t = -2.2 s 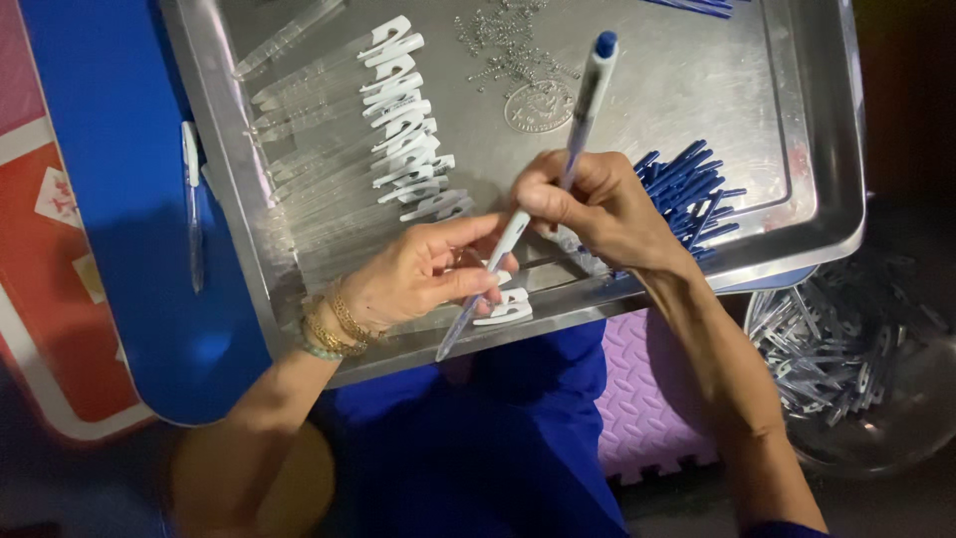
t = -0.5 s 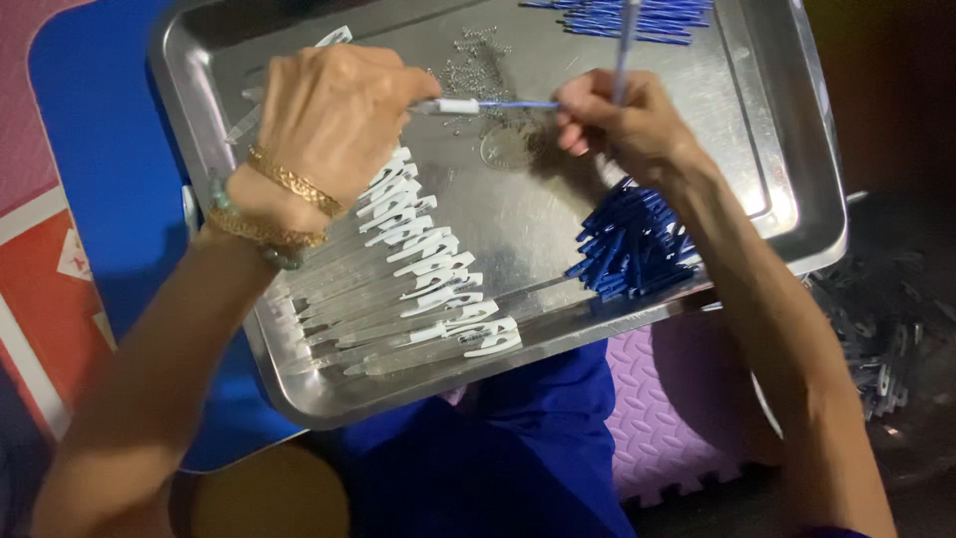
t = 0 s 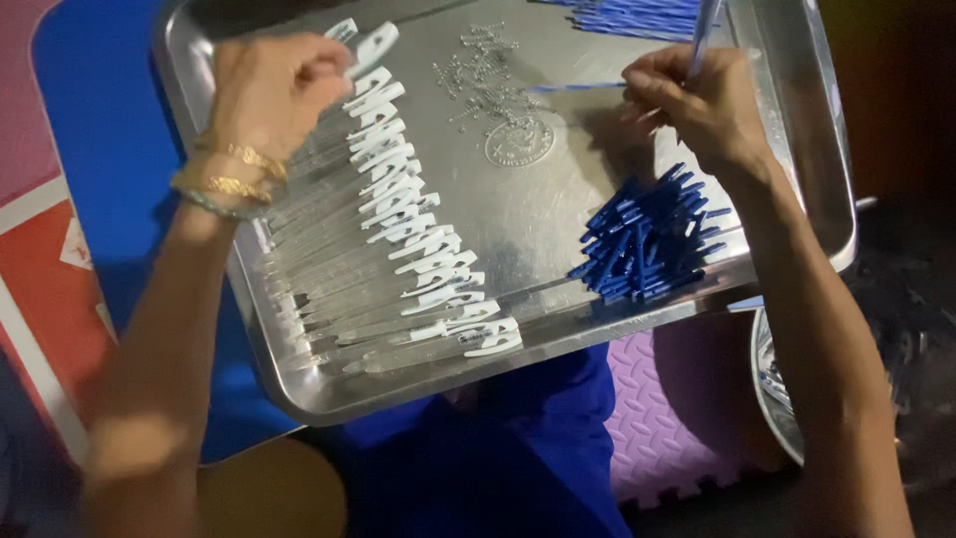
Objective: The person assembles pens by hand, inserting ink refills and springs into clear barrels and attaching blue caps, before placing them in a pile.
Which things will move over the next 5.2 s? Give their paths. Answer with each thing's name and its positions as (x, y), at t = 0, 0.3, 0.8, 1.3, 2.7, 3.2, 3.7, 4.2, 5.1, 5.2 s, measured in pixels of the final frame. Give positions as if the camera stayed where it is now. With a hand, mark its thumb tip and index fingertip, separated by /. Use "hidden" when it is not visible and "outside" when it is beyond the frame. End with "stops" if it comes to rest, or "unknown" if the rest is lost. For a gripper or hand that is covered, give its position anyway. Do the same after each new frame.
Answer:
clear pen with white clip and blue button: (702, 37) (722, 28) (688, 35) (794, 50) (561, 250) (555, 255) (559, 254) (513, 361) (615, 106) (654, 97)
clear pen barrel with white clip: (332, 78) (366, 81) (291, 70) stops
thin blue ink refill: (583, 87) (600, 51) (623, 39) (614, 39) hidden hidden hidden hidden hidden hidden
clear pen with white clip: (184, 231) (184, 231) (184, 231) (184, 231) (414, 269) (425, 273) (427, 277) (433, 276) (460, 351) (463, 363)
dark blue pen plunger: hidden hidden hidden hidden (406, 183) (421, 194) (422, 194) (430, 187) (536, 200) (568, 173)
left hand: (350, 79)/(358, 59) (374, 81)/(393, 68) (272, 78)/(302, 44) (174, 198)/(143, 157) (431, 281)/(435, 247) (443, 287)/(443, 259) (450, 290)/(450, 255) (455, 290)/(448, 267) (473, 367)/(500, 269) (476, 371)/(508, 278)
right hand: (629, 78)/(628, 77) (654, 54)/(648, 58) (676, 49)/(663, 33) (716, 61)/(704, 45) (444, 254)/(456, 250) (445, 261)/(457, 255) (449, 257)/(460, 252) (446, 289)/(446, 285) (577, 135)/(561, 150) (602, 120)/(594, 136)

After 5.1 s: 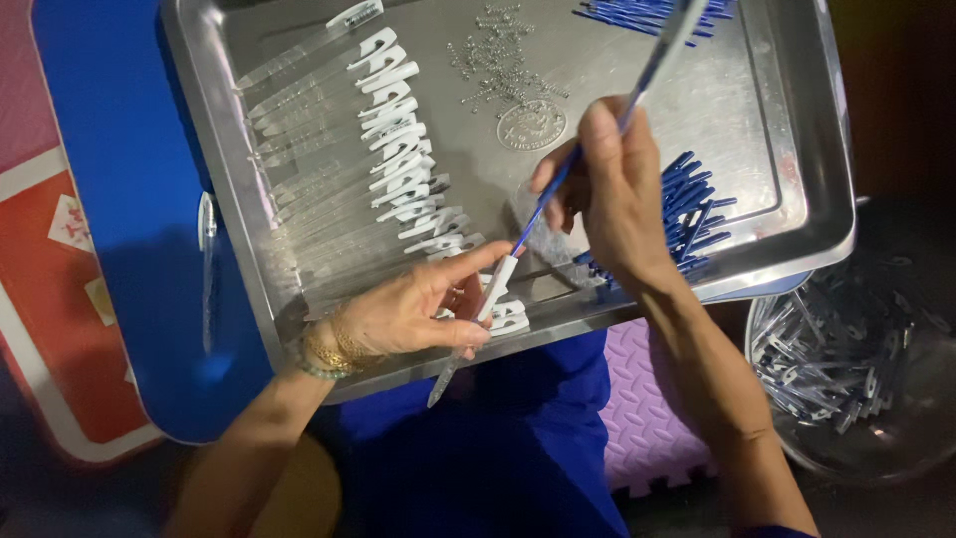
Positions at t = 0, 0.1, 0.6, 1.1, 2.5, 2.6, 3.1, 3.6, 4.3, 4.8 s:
clear pen with white clip and blue button: (642, 82) (682, 75) (728, 127) outside outside outside outside (616, 191) (576, 218) (581, 225)
clear pen with white clip: (474, 329) (475, 340) (458, 286) (432, 147) (318, 1) (318, 1) (318, 1) (318, 1) hidden hidden
dark blue pen plunger: (559, 176) (591, 149) hidden hidden hidden hidden hidden hidden hidden hidden
thin blue ink refill: (524, 236) (531, 251) (514, 180) (562, 55) (636, 41) (636, 41) hidden hidden hidden hidden
clear pen with white clip: (206, 269) (206, 269) (206, 269) (206, 269) (206, 269) (206, 269) (136, 235) (418, 228) (445, 246) (452, 246)
dark blue pen plunger: hidden hidden hidden hidden hidden hidden (68, 144) (400, 136) (436, 160) (446, 158)
left hand: (487, 344)/(515, 247) (489, 348)/(522, 257) (478, 283)/(506, 189) (445, 150)/(476, 104) (188, 146)/(155, 105) (215, 212)/(182, 182) (160, 248)/(146, 224) (421, 246)/(438, 206) (454, 256)/(461, 215) (466, 254)/(467, 215)
right hand: (604, 110)/(584, 127) (630, 95)/(618, 114) (693, 155)/(680, 129) (619, 1)/(605, 18) (808, 1)/(754, 18) (806, 0)/(734, 46) (660, 15)/(641, 54) (510, 211)/(521, 199) (459, 228)/(479, 217) (459, 221)/(475, 218)

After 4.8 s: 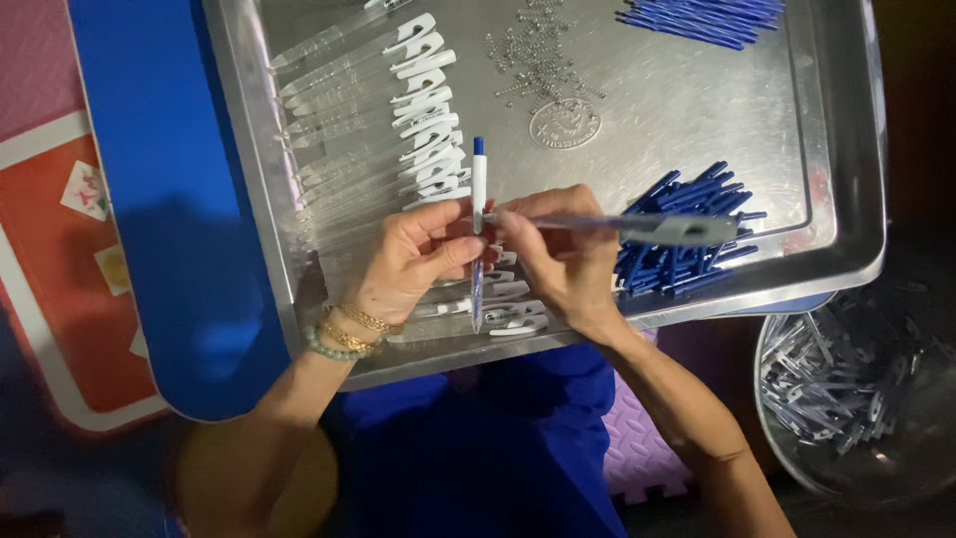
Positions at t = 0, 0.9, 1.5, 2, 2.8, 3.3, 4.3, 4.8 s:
clear pen with white clip and blue button: (615, 224) (603, 155) (772, 150) (635, 110) (707, 23) (718, 28) outside hidden
clear pen with white clip: (478, 236) (502, 290) (490, 331) (527, 237) (508, 59) (495, 24) hidden hidden
thin blue ink refill: hidden hidden (532, 226) (577, 128) (603, 52) (607, 64) (687, 64) (687, 64)
dark blue pen plunger: (480, 146) (539, 201) hidden hidden hidden hidden hidden hidden
left hand: (492, 246)/(495, 206) (503, 298)/(529, 235) (499, 322)/(538, 232) (542, 223)/(581, 154) (485, 54)/(485, 74) (445, 16)/(454, 21) (321, 72)/outside (133, 229)/(106, 198)
right hand: (491, 211)/(506, 210) (535, 188)/(528, 202) (728, 155)/(721, 172) (590, 132)/(569, 161) (674, 17)/(649, 33) (683, 20)/(662, 38) outside/(954, 305) (766, 335)/(770, 378)

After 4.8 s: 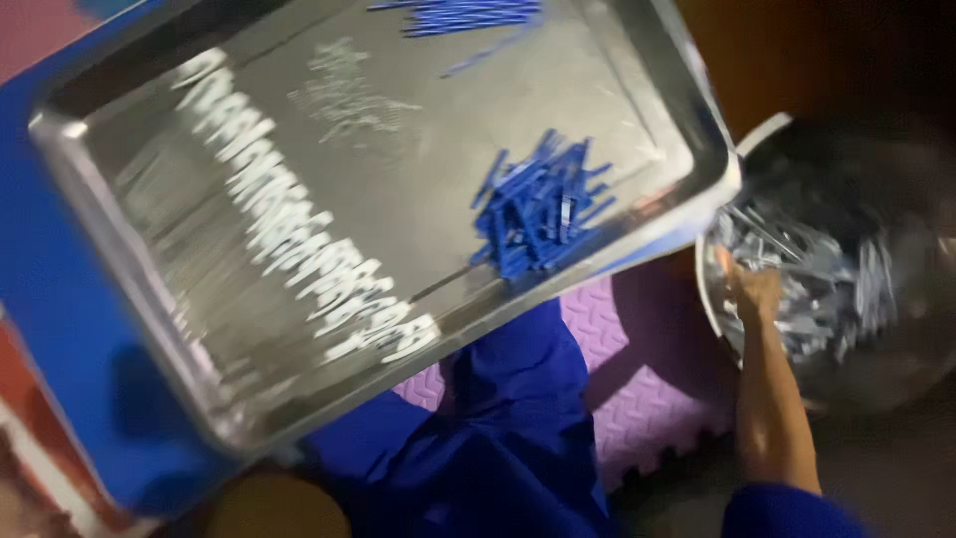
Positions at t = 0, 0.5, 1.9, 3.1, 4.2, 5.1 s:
bunch of clear pens with white clips: hidden (752, 251) (797, 143) (83, 404) stops
clear pen with white clip: hidden hidden hidden hidden (46, 248) (90, 316)
dark blue pen plunger: hidden hidden hidden hidden (29, 174) outside
left hand: (30, 391)/outside (15, 472)/(4, 457) (172, 381)/(155, 345) outside (62, 289)/(58, 274) (76, 334)/(74, 291)
right hand: (704, 247)/(727, 286) (690, 254)/(718, 268) (752, 201)/(765, 192) (55, 481)/(105, 410) (154, 332)/(172, 322) (137, 370)/(174, 366)

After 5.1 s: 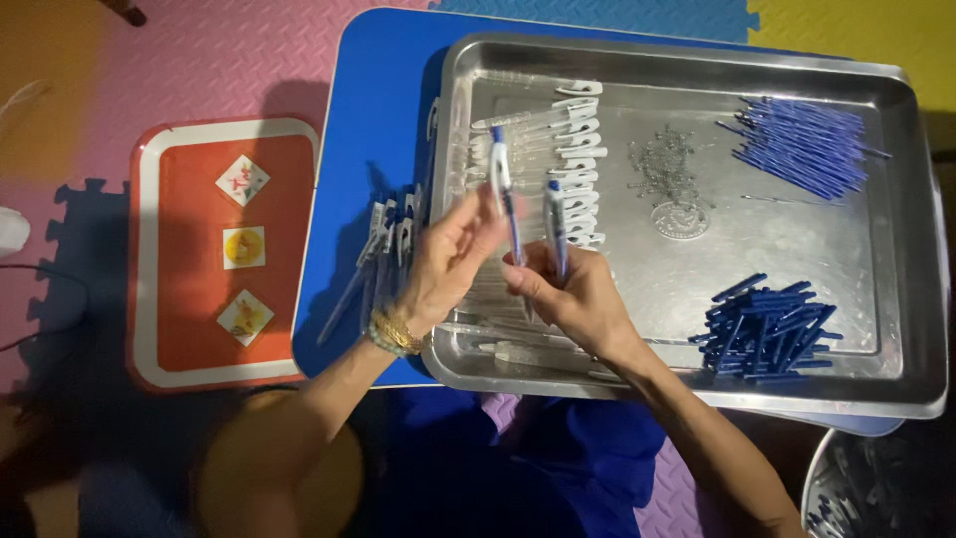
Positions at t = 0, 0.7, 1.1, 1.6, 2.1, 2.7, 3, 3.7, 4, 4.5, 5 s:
clear pen with white clip and blue button: (557, 232) (703, 259) (706, 275) (700, 308) (744, 199) (878, 195) (830, 259) (864, 162) (868, 155) (800, 181) (778, 179)
clear pen with white clip: (509, 221) (567, 260) (572, 265) (581, 269) (608, 295) (618, 327) (618, 276) (605, 176) (617, 169) (514, 136) (525, 128)
dark blue pen plunger: (496, 134) (575, 196) (588, 202) (601, 200) (676, 220) (765, 244) (741, 239) (741, 239) (741, 239) (741, 239) hidden
thin blue ink refill: hidden hidden hidden hidden hidden (700, 266) (700, 222) (753, 177) (763, 173) (772, 198) hidden
left hand: (500, 227)/(508, 198) (590, 271)/(592, 239) (596, 281)/(595, 247) (604, 282)/(601, 259) (630, 305)/(638, 266) (648, 335)/(677, 265) (657, 281)/(677, 221) (600, 166)/(628, 173) (643, 172)/(627, 172) (517, 148)/(532, 125) (515, 166)/(539, 145)
right hand: (497, 274)/(508, 287) (605, 262)/(622, 252) (604, 258)/(623, 256) (605, 266)/(620, 264) (689, 231)/(660, 239) (811, 213)/(799, 220) (809, 281)/(808, 276) (830, 153)/(806, 172) (838, 152)/(808, 166) (793, 207)/(797, 198) (768, 192)/(780, 223)

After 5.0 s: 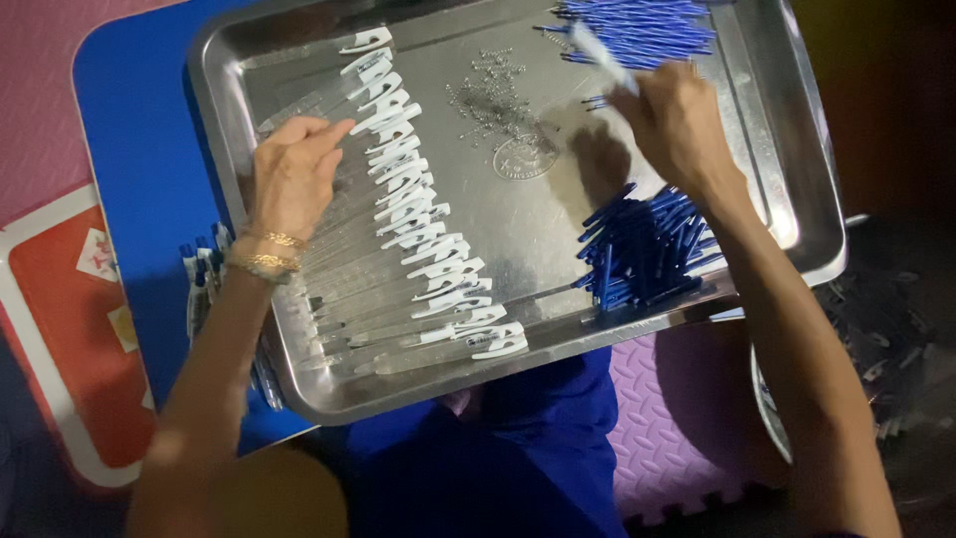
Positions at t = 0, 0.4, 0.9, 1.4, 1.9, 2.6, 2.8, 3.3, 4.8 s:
clear pen with white clip and blue button: (615, 72) (532, 33) (603, 58) (632, 169) (542, 221) (548, 231) (554, 250) (551, 255) (584, 293)
clear pen with white clip and blue button: (189, 342) (189, 342) (194, 357) (213, 324) (398, 286) (419, 273) (423, 276) (423, 281) (449, 291)
left hand: (339, 152)/(351, 121) (188, 207)/(172, 162) (233, 353)/(220, 324) (266, 315)/(279, 273) (404, 273)/(421, 228) (436, 277)/(441, 228) (442, 283)/(446, 233) (441, 283)/(451, 237) (469, 296)/(477, 246)
right hand: (611, 90)/(634, 120) (556, 48)/(582, 62) (573, 93)/(566, 119) (577, 156)/(550, 215) (451, 246)/(471, 234) (460, 244)/(480, 236) (458, 254)/(481, 248) (458, 254)/(478, 250) (471, 283)/(495, 276)

